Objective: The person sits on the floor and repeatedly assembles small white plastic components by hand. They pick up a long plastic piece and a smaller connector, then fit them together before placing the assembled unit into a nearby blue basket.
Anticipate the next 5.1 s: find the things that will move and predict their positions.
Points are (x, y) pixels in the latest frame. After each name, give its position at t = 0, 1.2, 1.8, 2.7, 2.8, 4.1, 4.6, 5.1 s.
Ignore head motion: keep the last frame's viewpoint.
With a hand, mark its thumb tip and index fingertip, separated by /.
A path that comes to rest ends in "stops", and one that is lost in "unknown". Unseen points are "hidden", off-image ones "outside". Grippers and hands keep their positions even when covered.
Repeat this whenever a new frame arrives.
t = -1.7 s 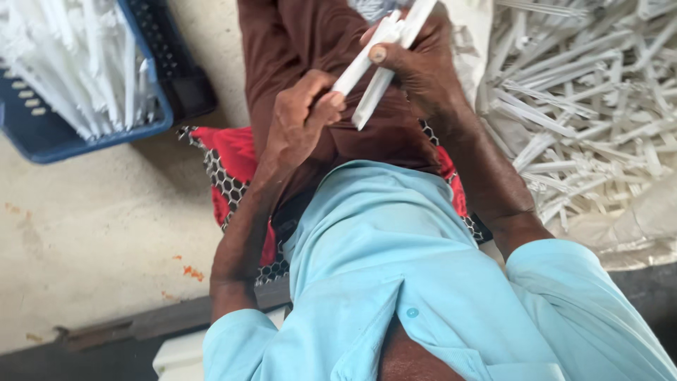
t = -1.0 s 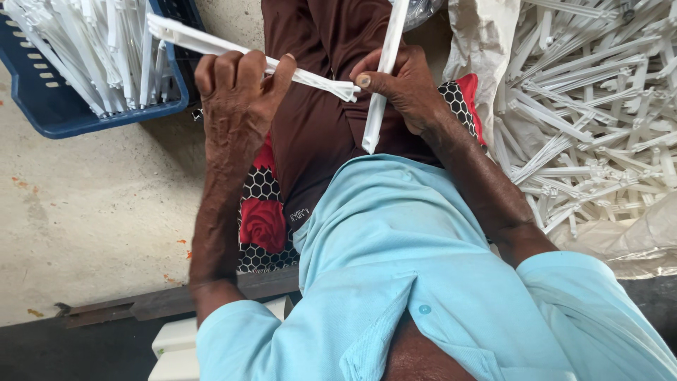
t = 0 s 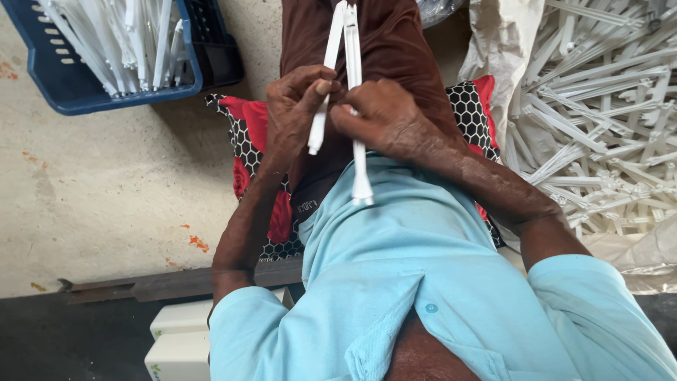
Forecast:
long white plastic piece with flared end: (357, 104) (329, 100) (327, 105) (346, 89) (348, 88) (351, 84) stops
long white plastic piece with narrow tip: (328, 76) (361, 45) (380, 62) (361, 56) (361, 56) (348, 58) stops
left hand: (330, 85)/(332, 76) (348, 81)/(335, 75) (362, 80)/(344, 83) (373, 92)/(341, 82) (368, 87)/(345, 80) (364, 79)/(354, 63) (366, 78)/(352, 68) (366, 78)/(352, 71)
right hand: (351, 123)/(344, 112) (460, 53)/(457, 43) (464, 47)/(464, 43) (456, 58)/(451, 55) (460, 57)/(456, 57) (428, 63)/(431, 71) stops

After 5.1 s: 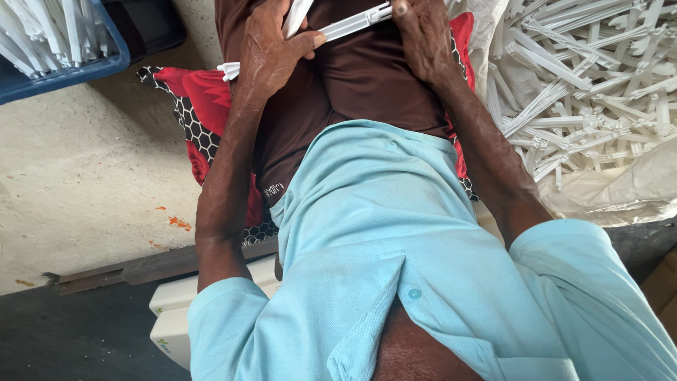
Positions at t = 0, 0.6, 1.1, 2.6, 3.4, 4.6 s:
right hand: (396, 6)/(402, 20) (394, 3)/(400, 19) outside/(399, 19) (390, 9)/(395, 25) (395, 17)/(402, 29) (398, 22)/(402, 22)

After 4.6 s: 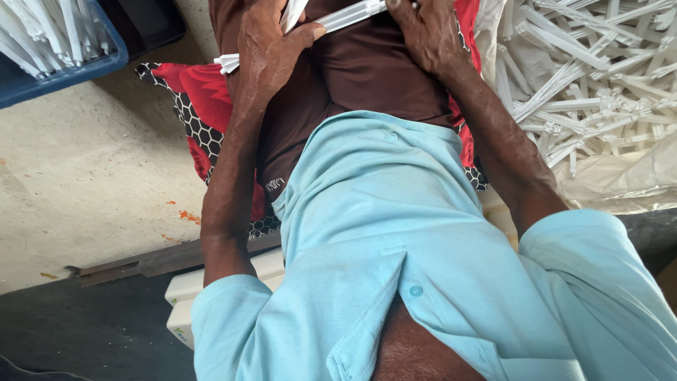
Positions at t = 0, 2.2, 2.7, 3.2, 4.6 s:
long white plastic piece with narrow tip: (294, 11) (297, 23) hidden hidden (315, 15)
right hand: (398, 6)/(402, 5) outside/(408, 10) outside outside outside

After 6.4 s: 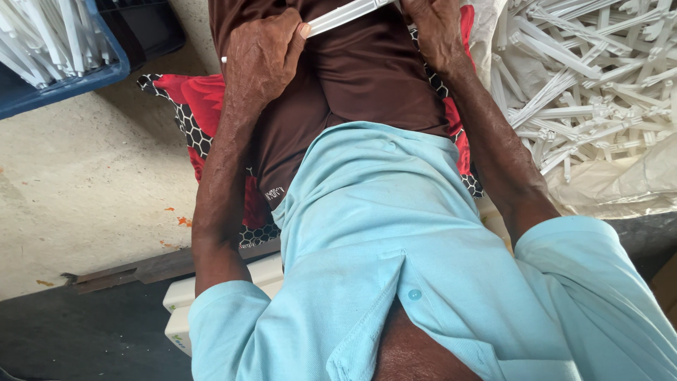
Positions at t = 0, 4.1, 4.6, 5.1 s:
right hand: outside/(412, 20) (416, 7)/(418, 10) (419, 8)/(421, 5) unknown

